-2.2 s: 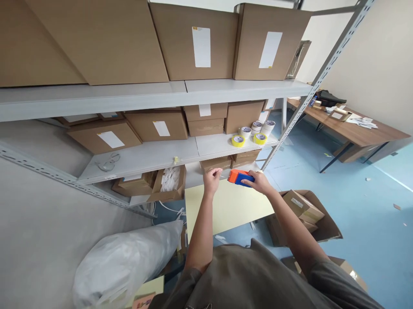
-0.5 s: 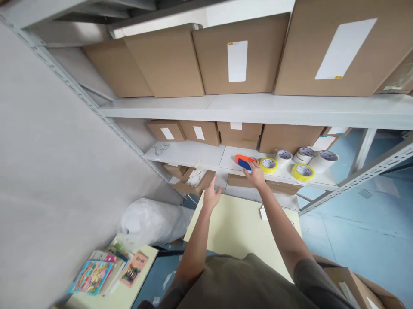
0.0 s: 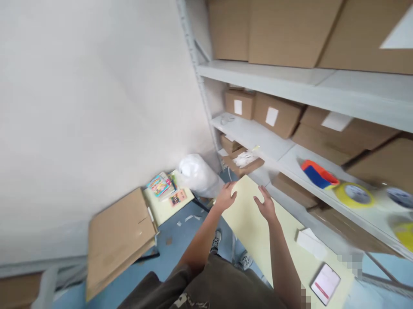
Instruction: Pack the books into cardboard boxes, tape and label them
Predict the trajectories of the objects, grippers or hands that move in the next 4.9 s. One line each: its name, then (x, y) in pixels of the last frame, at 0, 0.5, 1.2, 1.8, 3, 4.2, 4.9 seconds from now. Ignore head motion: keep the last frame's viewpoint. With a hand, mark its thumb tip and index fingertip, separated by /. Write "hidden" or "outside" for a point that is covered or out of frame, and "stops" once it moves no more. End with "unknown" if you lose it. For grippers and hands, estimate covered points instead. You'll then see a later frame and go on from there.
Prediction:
pink and white book: (168, 181) (168, 181) (168, 181) (168, 183) (133, 189) (196, 177) (267, 207)
blue cartoon-cover book: (159, 185) (159, 185) (159, 185) (160, 187) (167, 177) stops
left hand: (235, 192)/(238, 182) (176, 195)/(176, 185) (147, 200)/(146, 195) (157, 194)/(158, 194) (126, 199)/(131, 200) (181, 183)/(188, 178) (253, 204)/(255, 197)
right hand: (255, 196)/(257, 187) (197, 190)/(198, 182) (163, 185)/(164, 177) (170, 190)/(169, 184) unknown

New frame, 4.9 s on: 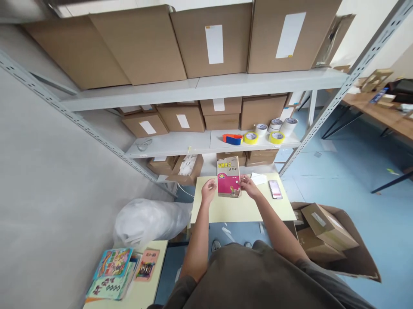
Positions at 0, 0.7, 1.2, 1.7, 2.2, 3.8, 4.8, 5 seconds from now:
pink and white book: (228, 177) (218, 173) (227, 166) (222, 163) (229, 179) (200, 185) stops
left hand: (220, 183)/(218, 180) (205, 177)/(208, 168) (221, 175)/(219, 166) (213, 175)/(213, 164) (221, 187)/(220, 178) (199, 187)/(198, 183) (218, 164)/(215, 159) (213, 168)/(211, 163)
right hand: (237, 182)/(237, 179) (225, 179)/(228, 172) (227, 178)/(228, 169) (233, 172)/(234, 163) (235, 186)/(238, 183) (216, 183)/(219, 178) (234, 144)/(232, 136) (233, 143)/(231, 140)

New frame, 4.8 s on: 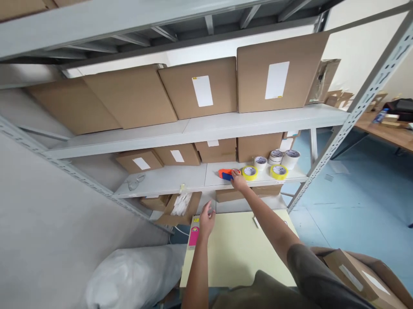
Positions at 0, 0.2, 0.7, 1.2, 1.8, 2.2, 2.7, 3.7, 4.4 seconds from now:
orange and blue tape dispenser: (228, 174) (228, 176) (232, 195) (270, 246) (278, 255) (285, 260) stops
left hand: (214, 210)/(211, 201) (208, 216)/(206, 207) (200, 228)/(201, 219) (216, 245)/(217, 235) (230, 249)/(229, 239) (191, 282)/(189, 268) outside (121, 304)/(120, 295) outside/(120, 301)
right hand: (232, 181)/(231, 172) (232, 180)/(230, 175) (235, 203)/(233, 198) (273, 256)/(269, 247) (277, 251)/(277, 244) (235, 238)/(232, 226) (170, 288)/(164, 273) (134, 307)/(133, 301) (138, 297)/(140, 283)

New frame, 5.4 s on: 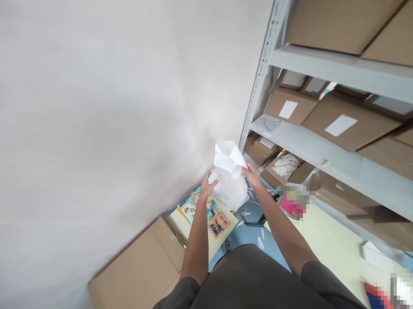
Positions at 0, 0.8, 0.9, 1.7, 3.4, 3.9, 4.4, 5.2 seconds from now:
pink and white book: (294, 204) (294, 204) (294, 204) (294, 204) (293, 199) (286, 198) (315, 207) (314, 237)
white foam wrapping sheet: (228, 167) (307, 208) (311, 215) (306, 246) (313, 254) stops
left hand: (217, 178)/(208, 169) (305, 218)/(298, 221) (313, 226)/(305, 224) (305, 229)/(302, 229) (286, 204)/(283, 200) unknown
right hand: (241, 168)/(241, 167) (363, 237)/(358, 232) (380, 254)/(373, 248) (354, 281)/(354, 286) (291, 209)/(290, 203) (285, 212)/(286, 207) (323, 224)/(318, 217) (319, 251)/(319, 250)

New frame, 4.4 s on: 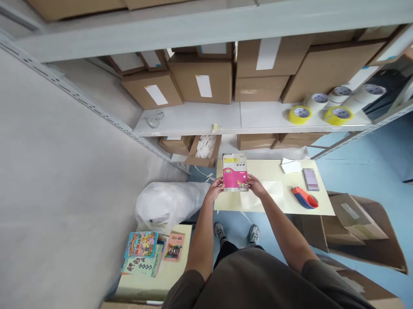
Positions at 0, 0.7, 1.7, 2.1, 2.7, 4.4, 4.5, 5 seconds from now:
pink and white book: (235, 172) (252, 191) (255, 188) (270, 188) (272, 190) (225, 170) (228, 172) (228, 172)
white foam wrapping sheet: (266, 196) (266, 196) (260, 191) (265, 188) (268, 191) (225, 170) (228, 171) (228, 171)
left hand: (226, 184)/(224, 178) (247, 201)/(243, 199) (250, 199)/(249, 197) (268, 199)/(268, 193) (268, 206)/(266, 195) (227, 183)/(223, 174) (226, 184)/(222, 176) (227, 204)/(223, 194)
right hand: (245, 181)/(243, 176) (259, 199)/(260, 197) (257, 193)/(259, 190) (273, 190)/(271, 192) (281, 196)/(279, 196) unknown

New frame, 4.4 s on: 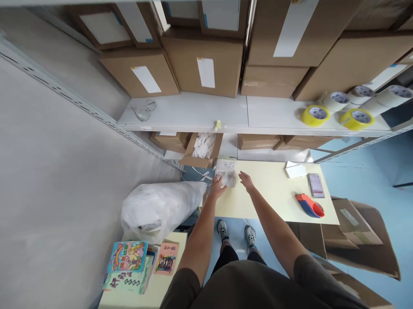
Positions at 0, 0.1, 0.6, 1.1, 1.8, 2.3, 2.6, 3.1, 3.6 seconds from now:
flattened cardboard box: outside outside outside outside outside outside outside outside (170, 211)
left hand: (227, 187)/(223, 177) (226, 188)/(222, 179) (228, 214)/(224, 202) outside outside outside outside outside outside

